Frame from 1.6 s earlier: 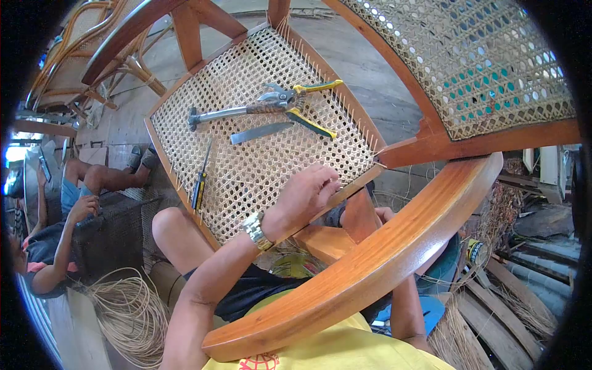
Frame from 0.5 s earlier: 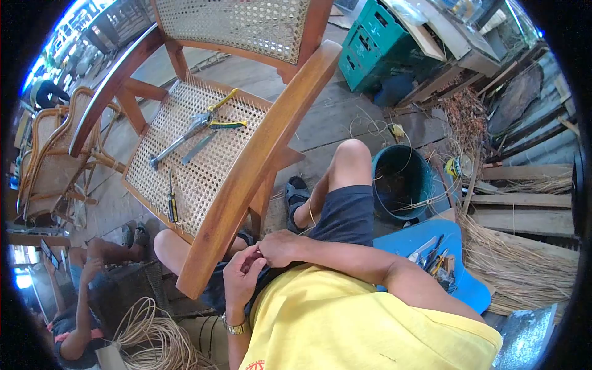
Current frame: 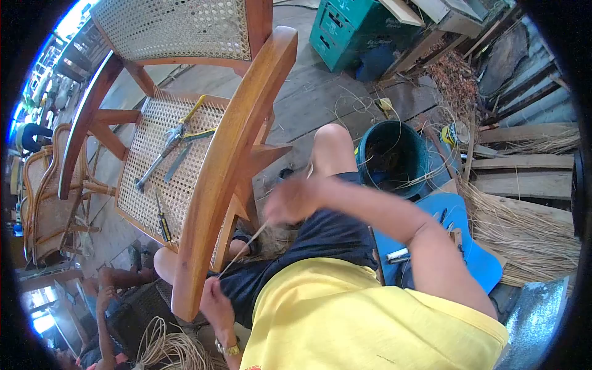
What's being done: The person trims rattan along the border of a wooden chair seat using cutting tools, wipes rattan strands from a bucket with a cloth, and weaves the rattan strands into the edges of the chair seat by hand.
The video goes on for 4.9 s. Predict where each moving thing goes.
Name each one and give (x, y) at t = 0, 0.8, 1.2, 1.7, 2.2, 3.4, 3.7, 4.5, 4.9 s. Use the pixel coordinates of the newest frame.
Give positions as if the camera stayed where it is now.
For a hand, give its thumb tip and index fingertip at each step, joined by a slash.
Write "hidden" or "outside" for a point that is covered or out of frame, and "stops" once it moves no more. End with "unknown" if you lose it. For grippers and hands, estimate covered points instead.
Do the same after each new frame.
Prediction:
black and yellow screwdriver: (163, 222) (163, 222) (163, 222) (163, 222) (163, 222) (219, 161) (258, 149) (375, 174) (285, 154)
long rattan strand: (244, 248) (376, 250) (407, 253) (314, 269) (288, 288) (230, 295) stops
left hand: (219, 283)/(217, 280) (214, 319)/(213, 320) (226, 318)/(226, 320) (246, 331)/(247, 332) (189, 318)/(186, 315) (196, 211)/(202, 209) (226, 190)/(227, 190) (234, 188)/(230, 184) (234, 187)/(230, 183)
right hand: (278, 219)/(274, 217) (491, 199)/(492, 197) (543, 187)/(547, 182) (436, 206)/(437, 205) (393, 151)/(391, 143) (183, 203)/(188, 189) (232, 171)/(239, 158) (339, 175)/(345, 164) (253, 162)/(259, 144)

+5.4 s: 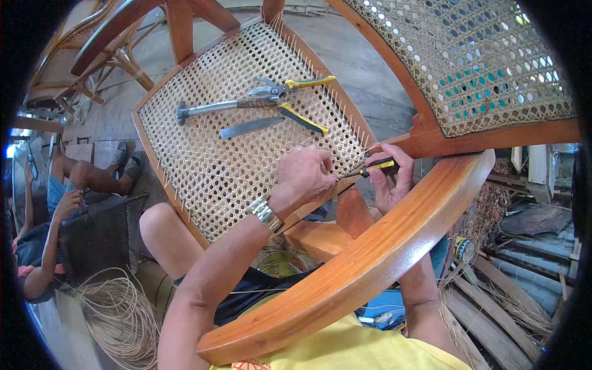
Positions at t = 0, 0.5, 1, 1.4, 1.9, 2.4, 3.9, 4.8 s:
black and yellow screwdriver: (375, 168) (373, 168) (360, 169) (357, 166) (362, 170) (369, 173) (358, 172) (379, 150)
left hand: (333, 178)/(324, 170) (335, 179)/(322, 172) (338, 181)/(334, 164) (381, 124)/(388, 109) (401, 138)/(390, 129) (396, 183)/(380, 177) (321, 174)/(322, 170) (334, 188)/(331, 180)
right hand: (370, 171)/(385, 145) (365, 170)/(381, 145) (350, 186)/(355, 162) (341, 182)/(333, 169) (351, 183)/(347, 165) (554, 235)/(525, 196) (397, 196)/(394, 175) (365, 155)/(370, 142)

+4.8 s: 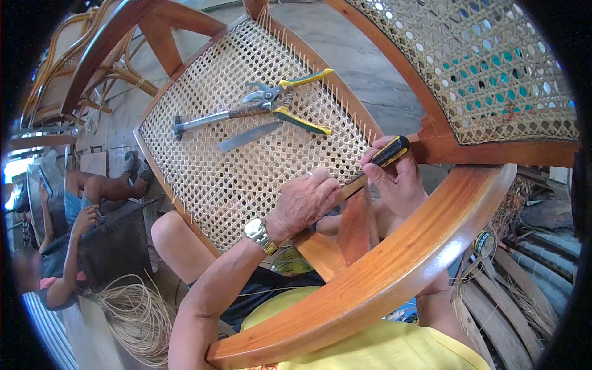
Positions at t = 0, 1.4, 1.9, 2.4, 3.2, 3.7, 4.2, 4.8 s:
black and yellow screwdriver: (385, 156) (349, 192) hidden hidden hidden hidden hidden (352, 116)
left hand: (338, 197)/(335, 188) (370, 206)/(368, 200) (362, 199)/(363, 178) (357, 184)/(364, 163) (367, 204)/(380, 180) (361, 204)/(375, 189) (324, 184)/(325, 172) (334, 189)/(326, 183)
right hand: (366, 166)/(373, 149) (435, 203)/(432, 188) (267, 199)/(239, 174) (235, 178)/(208, 148) (262, 189)/(257, 156) (315, 208)/(317, 158) (354, 209)/(354, 189) (360, 134)/(376, 119)

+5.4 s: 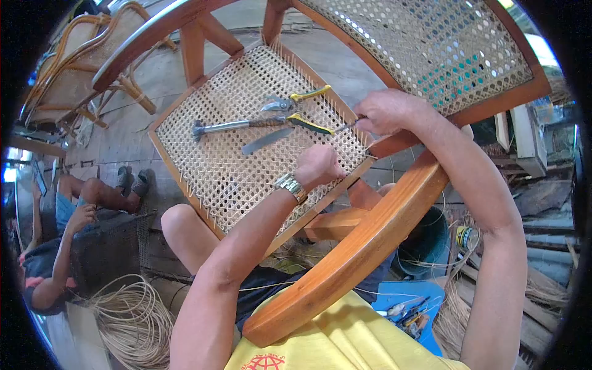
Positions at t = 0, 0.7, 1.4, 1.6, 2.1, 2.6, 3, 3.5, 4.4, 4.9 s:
black and yellow screwdriver: (353, 124) (357, 164) (348, 175) (346, 179) (354, 168) (354, 173) (349, 166) (342, 155) (409, 257) (429, 254)
left hand: (341, 173)/(330, 172) (305, 195)/(297, 189) (297, 199)/(295, 190) (297, 196)/(293, 187) (293, 200)/(292, 190) (294, 198)/(292, 189) (291, 193)/(291, 188) (269, 182)/(267, 176) (284, 180)/(262, 156) (285, 183)/(269, 158)
right hand: (361, 127)/(366, 120) (361, 168)/(354, 166) (352, 190)/(346, 179) (352, 185)/(349, 180) (344, 178)/(344, 172) (347, 182)/(344, 178) (342, 190)/(342, 185) (335, 175)/(336, 164) (408, 263)/(409, 262) (429, 262)/(430, 260)

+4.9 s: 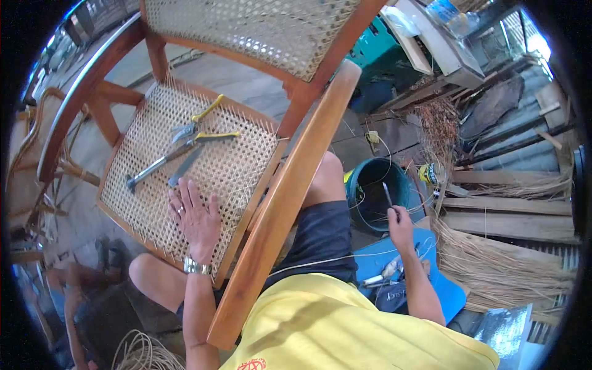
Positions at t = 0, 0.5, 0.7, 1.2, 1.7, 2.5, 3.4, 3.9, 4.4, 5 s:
black and yellow screwdriver: (390, 203) (356, 203) (337, 188) (290, 151) (253, 130) (230, 108) stops
long rattan strand: (310, 264) (310, 264) (310, 264) (310, 264) (310, 264) (310, 264) (290, 273) (289, 271) (315, 223) (310, 262)
left hand: (213, 198)/(189, 182) (187, 164)/(167, 150) (185, 166)/(164, 154) (183, 165)/(162, 155) (185, 164)/(163, 154) (183, 165)/(160, 157) (249, 311)/(236, 296) (240, 327)/(235, 319) (259, 299)/(257, 299) (273, 289)/(270, 289)
right hand: (391, 211)/(393, 209) (349, 211)/(350, 195) (311, 190)/(311, 172) (295, 163)/(294, 144) (254, 136)/(253, 118) (309, 172)/(306, 159) (324, 259)/(326, 261) (333, 215)/(335, 215) (414, 87)/(419, 71) (339, 231)/(341, 228)

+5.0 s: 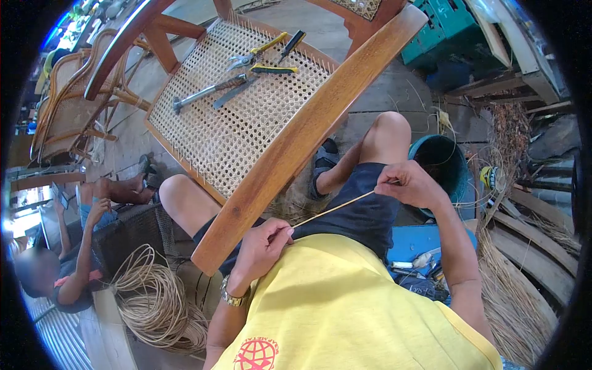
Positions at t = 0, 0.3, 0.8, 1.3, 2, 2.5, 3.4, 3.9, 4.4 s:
long rattan strand: (335, 208) (332, 200) (391, 194) (404, 208) (407, 203) (406, 184) (422, 154) (494, 135) (467, 152)
blue sponge: hidden hidden hidden (425, 185) (425, 185) (425, 185) (432, 175) (477, 183) (487, 190)
left hand: (289, 231)/(287, 231) (273, 233)/(272, 235) (317, 209)/(309, 210) (364, 202)/(364, 196) (361, 179)/(358, 175) (353, 189)/(352, 184) (390, 160)/(388, 157) (487, 162)/(484, 162) (461, 177)/(458, 175)
right hand: (380, 189)/(383, 187) (394, 176)/(398, 172) (329, 218)/(328, 210) (368, 210)/(366, 208) (422, 259)/(431, 261) (427, 190)/(433, 183) (421, 183)/(425, 184) (462, 187)/(466, 177) (471, 193)/(469, 182)

